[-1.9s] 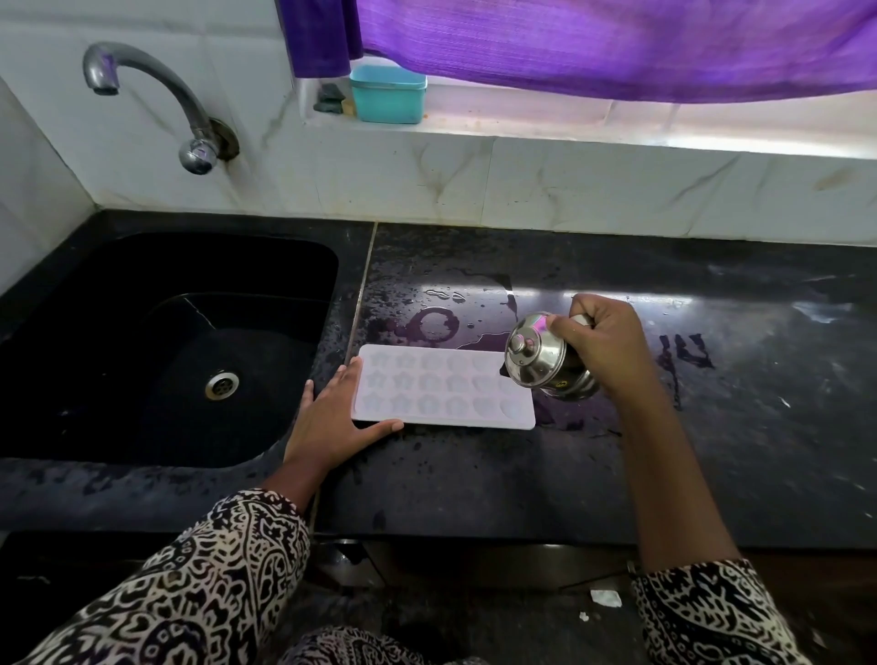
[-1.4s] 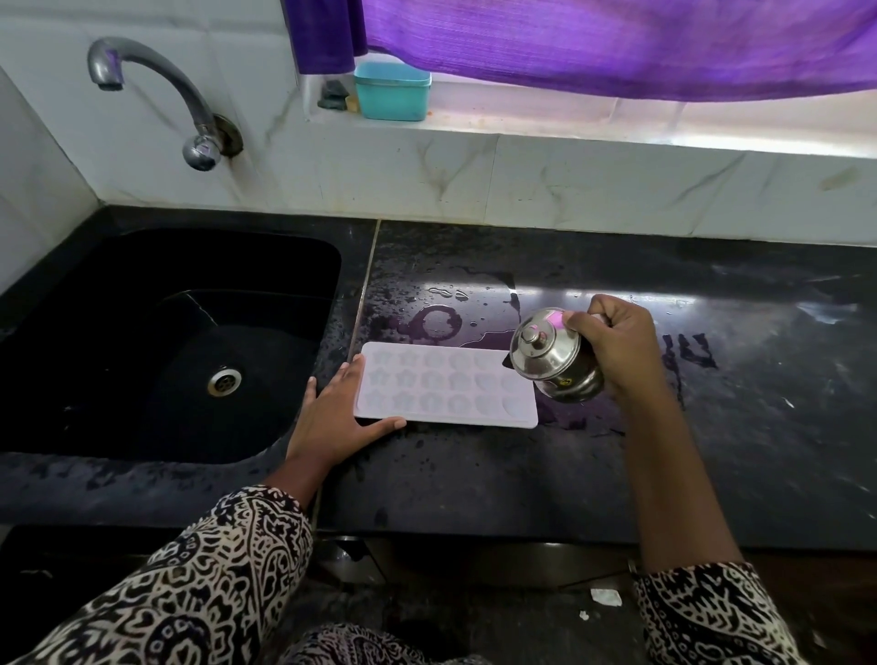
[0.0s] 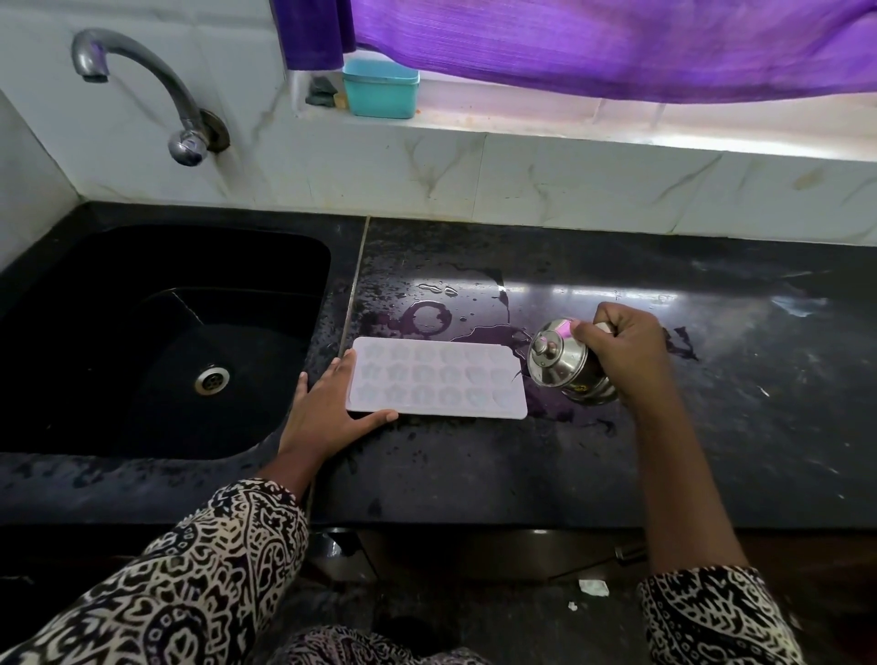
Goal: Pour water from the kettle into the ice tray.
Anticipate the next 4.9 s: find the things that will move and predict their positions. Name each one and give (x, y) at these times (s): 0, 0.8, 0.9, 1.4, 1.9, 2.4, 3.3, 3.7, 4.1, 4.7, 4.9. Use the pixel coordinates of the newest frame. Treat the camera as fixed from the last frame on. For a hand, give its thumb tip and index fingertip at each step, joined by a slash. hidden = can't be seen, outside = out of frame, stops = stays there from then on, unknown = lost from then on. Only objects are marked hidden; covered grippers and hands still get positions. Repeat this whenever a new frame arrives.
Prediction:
small steel kettle: (571, 362) (569, 361) (569, 361) (566, 361) (568, 361) (569, 360) (565, 359) (563, 358) (525, 334) (483, 316) (473, 314)
right hand: (575, 322)/(599, 339) (575, 323)/(598, 339) (574, 322)/(597, 339) (572, 320)/(593, 339) (574, 321)/(597, 340) (580, 320)/(604, 337) (569, 318)/(593, 334) (580, 316)/(603, 331) (531, 294)/(552, 307) (481, 274)/(493, 284) (471, 273)/(482, 284)

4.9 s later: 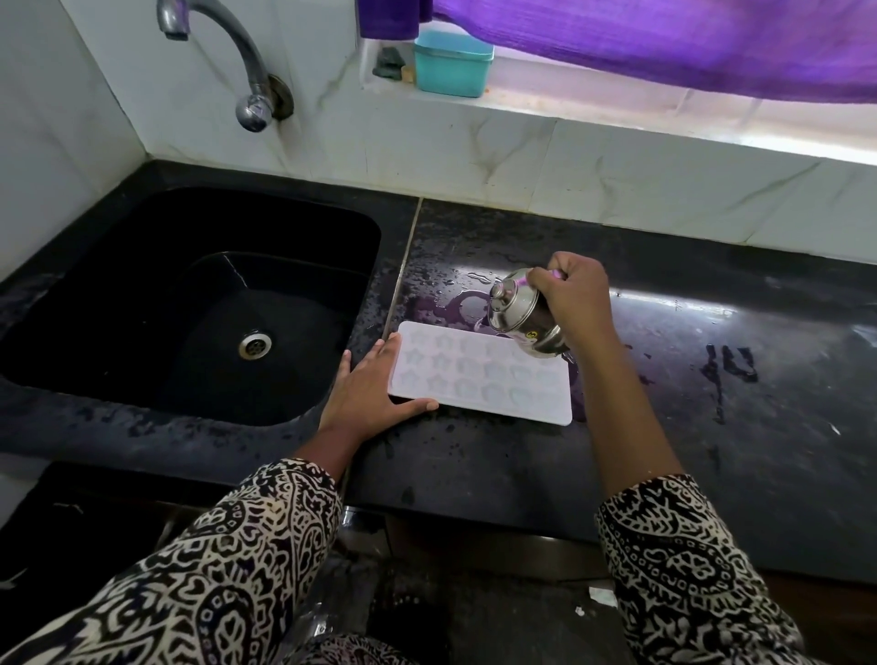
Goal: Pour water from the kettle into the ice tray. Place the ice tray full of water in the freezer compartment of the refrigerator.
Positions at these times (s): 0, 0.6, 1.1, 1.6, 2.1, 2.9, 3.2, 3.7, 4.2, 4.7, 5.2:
small steel kettle: (529, 313) (566, 365) (544, 305) (489, 276) (484, 289) stops
white plastic ice tray: (480, 373) (480, 373) (480, 373) (480, 373) (480, 373) (481, 375) (477, 382) (475, 381) (447, 392) (345, 525) outside
left hand: (440, 403)/(396, 328) (438, 400)/(396, 328) (435, 399)/(394, 329) (435, 396)/(393, 326) (433, 396)/(394, 327) (392, 352)/(393, 338) (391, 358)/(403, 348) (394, 356)/(404, 341) (347, 391)/(357, 370) (178, 646)/(184, 610) outside
right hand: (533, 269)/(545, 282) (570, 321)/(592, 338) (578, 276)/(584, 282) (518, 253)/(525, 263) (508, 270)/(507, 268) (588, 391)/(582, 383) (567, 389)/(568, 385) (571, 381)/(567, 374) (546, 376)/(541, 368) (449, 479)/(442, 472) outside

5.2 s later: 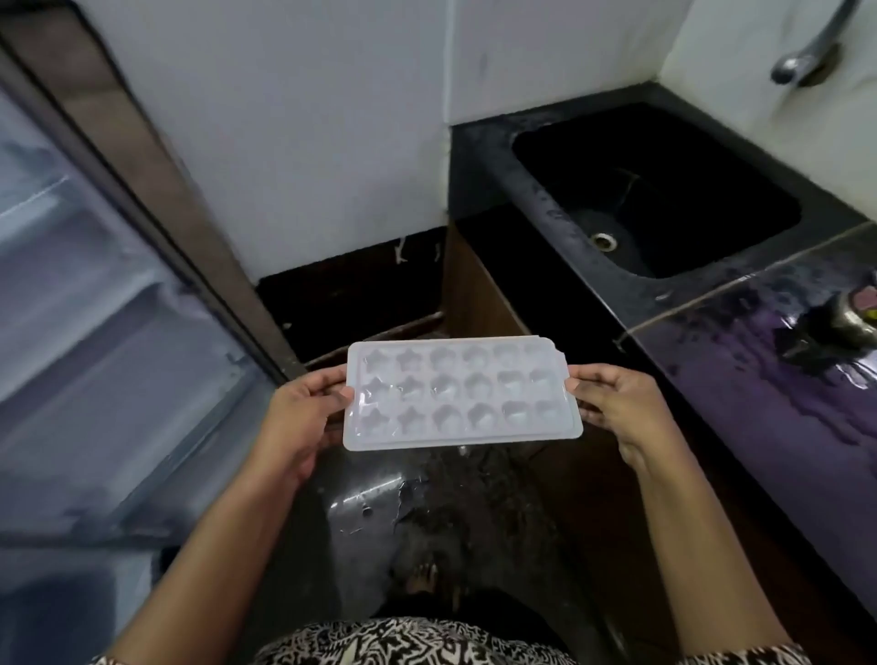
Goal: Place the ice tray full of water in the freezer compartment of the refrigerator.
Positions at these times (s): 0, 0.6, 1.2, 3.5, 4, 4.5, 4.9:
white plastic ice tray: (460, 392) (282, 532) outside hidden hidden outside hidden
left hand: (350, 392)/(359, 368) (150, 635)/(146, 598) outside unknown
right hand: (566, 379)/(561, 369) (379, 426)/(371, 419) (24, 549)/(9, 551) unknown

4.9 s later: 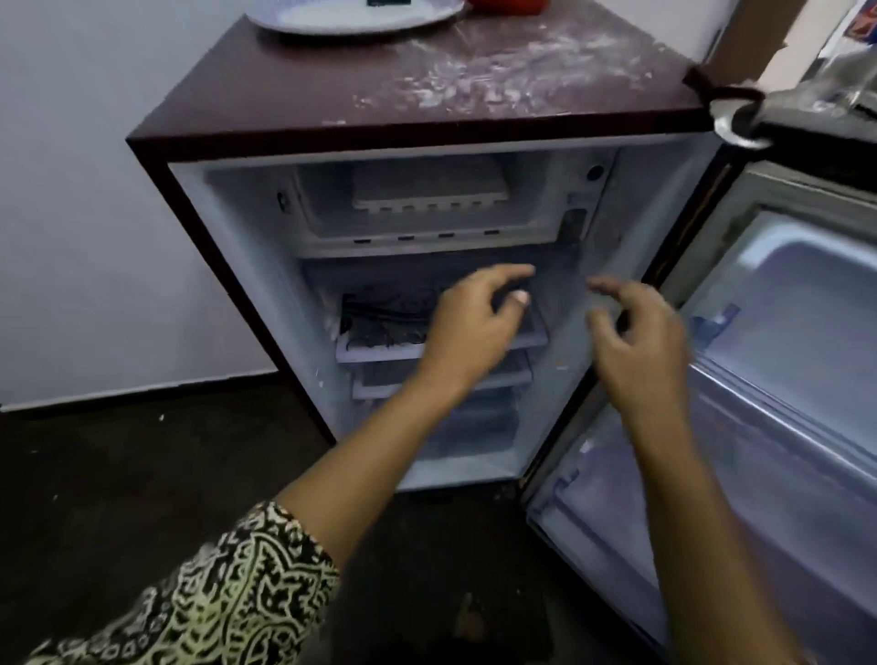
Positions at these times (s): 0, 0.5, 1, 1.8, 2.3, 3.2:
maroon refrigerator door: (761, 398) outside outside hidden outside (427, 305)
left hand: (519, 294)/(529, 268) outside (815, 607)/outside unknown
right hand: (600, 304)/(590, 278) outside outside unknown

